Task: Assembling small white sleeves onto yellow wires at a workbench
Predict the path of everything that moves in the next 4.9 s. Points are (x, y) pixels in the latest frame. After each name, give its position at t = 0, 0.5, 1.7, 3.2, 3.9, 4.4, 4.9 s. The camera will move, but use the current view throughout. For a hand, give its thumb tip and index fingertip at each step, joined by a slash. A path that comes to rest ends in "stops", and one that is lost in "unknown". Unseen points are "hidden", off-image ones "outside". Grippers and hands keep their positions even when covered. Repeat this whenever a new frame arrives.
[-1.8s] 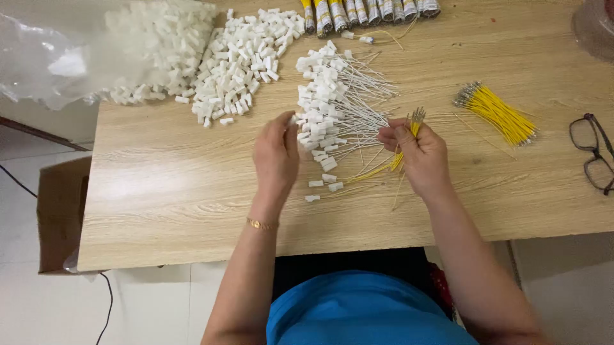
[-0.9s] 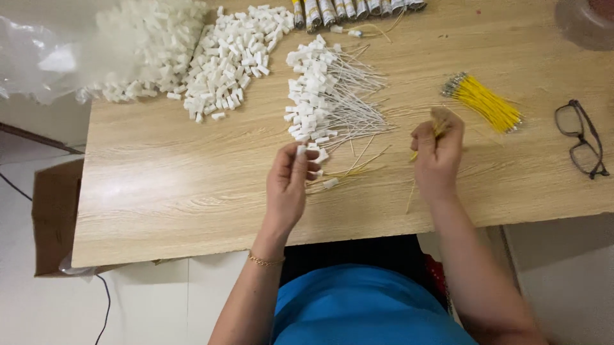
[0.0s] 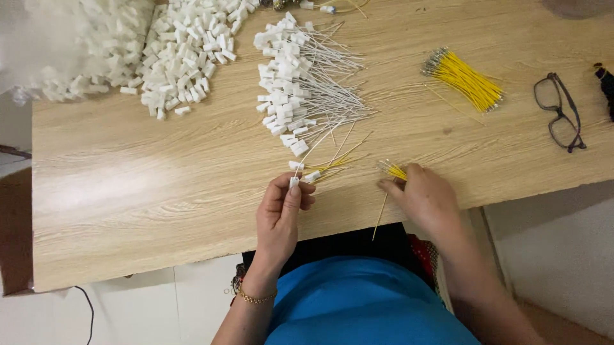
small bunch of yellow wires with metal tips: (405, 176) (441, 108) (374, 138) (347, 126) (339, 129) (338, 120) (332, 126)
white sleeve with white wire: (294, 181) (293, 190) (297, 158) (290, 135) (300, 134) (304, 128) (309, 133)
left hand: (294, 188)/(299, 176) (294, 198)/(300, 188) (306, 162)/(311, 153) (302, 136)/(298, 125) (290, 134)/(295, 113) (297, 128)/(298, 110) (302, 135)/(303, 122)
right hand: (379, 182)/(407, 183) (433, 100)/(428, 113) (352, 126)/(356, 137) (327, 128)/(329, 121) (325, 139)/(326, 130) (324, 123)/(328, 130) (319, 133)/(321, 136)

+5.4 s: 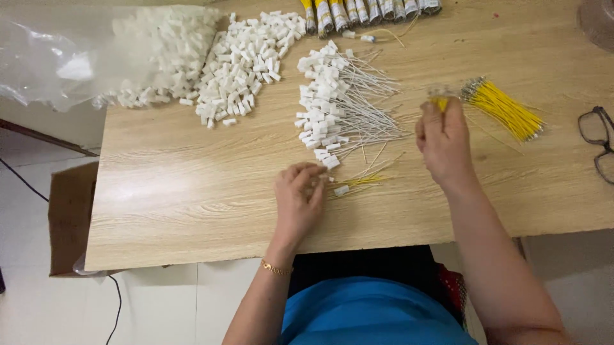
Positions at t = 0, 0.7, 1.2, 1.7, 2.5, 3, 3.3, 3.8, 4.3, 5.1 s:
small bunch of yellow wires with metal tips: (438, 109) (391, 135) (371, 150) (369, 149) (375, 147) (378, 147) (375, 149) (367, 156) (391, 131) (411, 127)
white sleeve with white wire: hidden (308, 136) (340, 149) (343, 150) (338, 150) (338, 151) (342, 154) (342, 159) (327, 168) (327, 179)
left hand: (324, 177)/(325, 170) (312, 142)/(307, 127) (342, 154)/(342, 145) (344, 152)/(344, 147) (333, 149)/(331, 135) (334, 151)/(330, 136) (339, 155)/(334, 141) (337, 158)/(334, 148) (328, 170)/(327, 163) (323, 166)/(325, 151)
right hand: (433, 100)/(421, 109) (374, 135)/(379, 145) (354, 152)/(357, 157) (353, 152)/(359, 163) (356, 153)/(359, 150) (362, 154)/(364, 152) (358, 151)/(359, 157) (355, 161)/(358, 155) (383, 131)/(371, 140) (404, 122)/(402, 136)

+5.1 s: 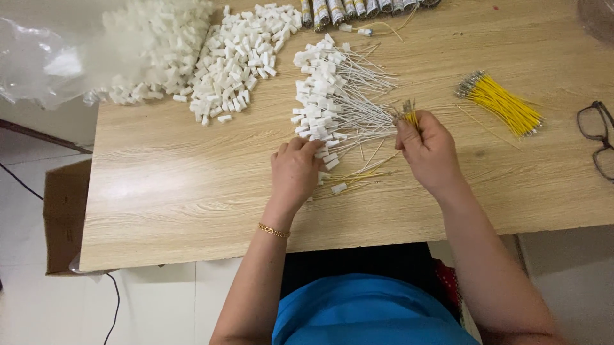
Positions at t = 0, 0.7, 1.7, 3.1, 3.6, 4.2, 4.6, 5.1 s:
small bunch of yellow wires with metal tips: (409, 123) (406, 126) (375, 138) (373, 147) (370, 149) (371, 147) (376, 151) (380, 150)
white sleeve with white wire: hidden (318, 138) (338, 140) (339, 144) (340, 150) stops
left hand: (319, 162)/(321, 148) (318, 144)/(319, 136) (340, 141)/(341, 132) (330, 143)/(334, 138) (331, 146)/(338, 144) stops
right hand: (402, 118)/(400, 133) (400, 123)/(398, 138) (354, 141)/(359, 145) (356, 150)/(361, 144) (357, 154)/(358, 147) (362, 155)/(363, 150) (364, 157)/(366, 151) (365, 157)/(370, 151)

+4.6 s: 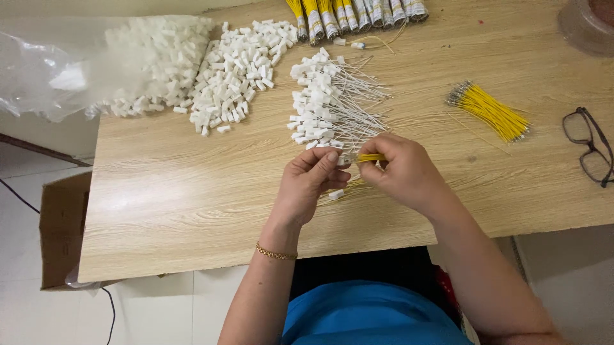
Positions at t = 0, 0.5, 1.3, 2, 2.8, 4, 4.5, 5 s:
small bunch of yellow wires with metal tips: (372, 157) (376, 156) (363, 166) (352, 167) (357, 192) (389, 168) (404, 166) (396, 162)
white sleeve with white wire: (341, 159) (337, 159) (340, 169) (323, 185) (313, 188) hidden hidden hidden
bunch of white-sleeved yellow and white wires: (349, 186) (349, 186) (349, 186) (349, 186) (349, 186) (342, 184) (234, 199) (168, 183)
left hand: (333, 155)/(338, 153) (330, 152)/(335, 152) (339, 161)/(342, 161) (326, 190)/(325, 185) (300, 197)/(300, 182) (341, 208)/(347, 182) (235, 208)/(237, 207) (249, 157)/(249, 157)
right hand: (361, 164)/(363, 158) (362, 164)/(367, 158) (353, 171)/(354, 163) (355, 169)/(346, 168) (353, 199)/(350, 192) (376, 169)/(371, 160) (391, 162)/(388, 161) (388, 155)/(385, 165)

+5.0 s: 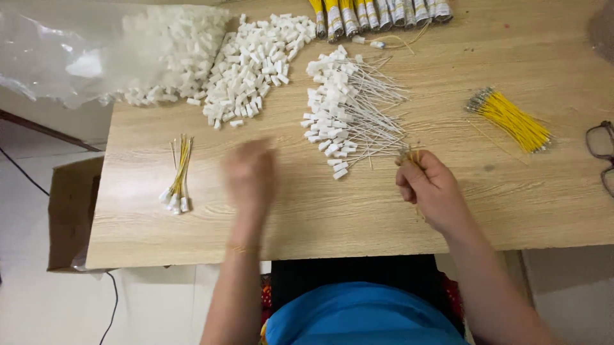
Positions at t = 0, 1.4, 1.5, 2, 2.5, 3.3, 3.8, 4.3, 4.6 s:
small bunch of yellow wires with metal tips: (413, 168) (379, 172) (383, 171) (387, 168) (382, 173) (374, 178) (364, 182) (389, 172) (463, 150)
white sleeve with white wire: hidden (347, 165) (349, 165) (347, 172) (343, 172) (346, 182) (346, 186) (334, 189) (326, 190)
left hand: (262, 152)/(262, 153) (348, 166)/(350, 160) (349, 167)/(351, 164) (341, 167)/(344, 157) (335, 167)/(340, 160) (338, 167)/(343, 179) (340, 173)/(341, 184) (342, 185)/(338, 186) (339, 186)/(332, 186)
right hand: (406, 161)/(402, 171) (361, 175)/(363, 174) (360, 173)/(360, 166) (370, 168)/(370, 165) (362, 175)/(365, 171) (360, 182)/(360, 180) (356, 186)/(360, 186) (383, 164)/(377, 171) (465, 125)/(449, 127)

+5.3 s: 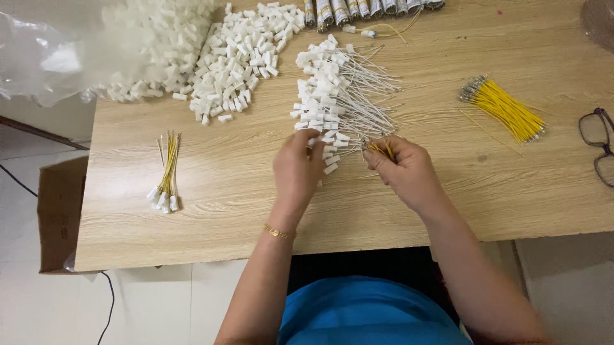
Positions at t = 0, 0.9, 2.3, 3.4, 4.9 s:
small bunch of yellow wires with metal tips: (383, 151) (374, 163) (363, 172) (457, 133) (379, 158)
white sleeve with white wire: (316, 140) (340, 160) (342, 172) (324, 185) (323, 188)
left hand: (322, 144)/(318, 134) (339, 164)/(342, 162) (336, 165)/(339, 167) (327, 192)/(327, 186) (332, 158)/(336, 147)
right hand: (365, 154)/(368, 156) (351, 166)/(354, 161) (351, 175)/(350, 170) (447, 118)/(439, 120) (363, 162)/(363, 160)

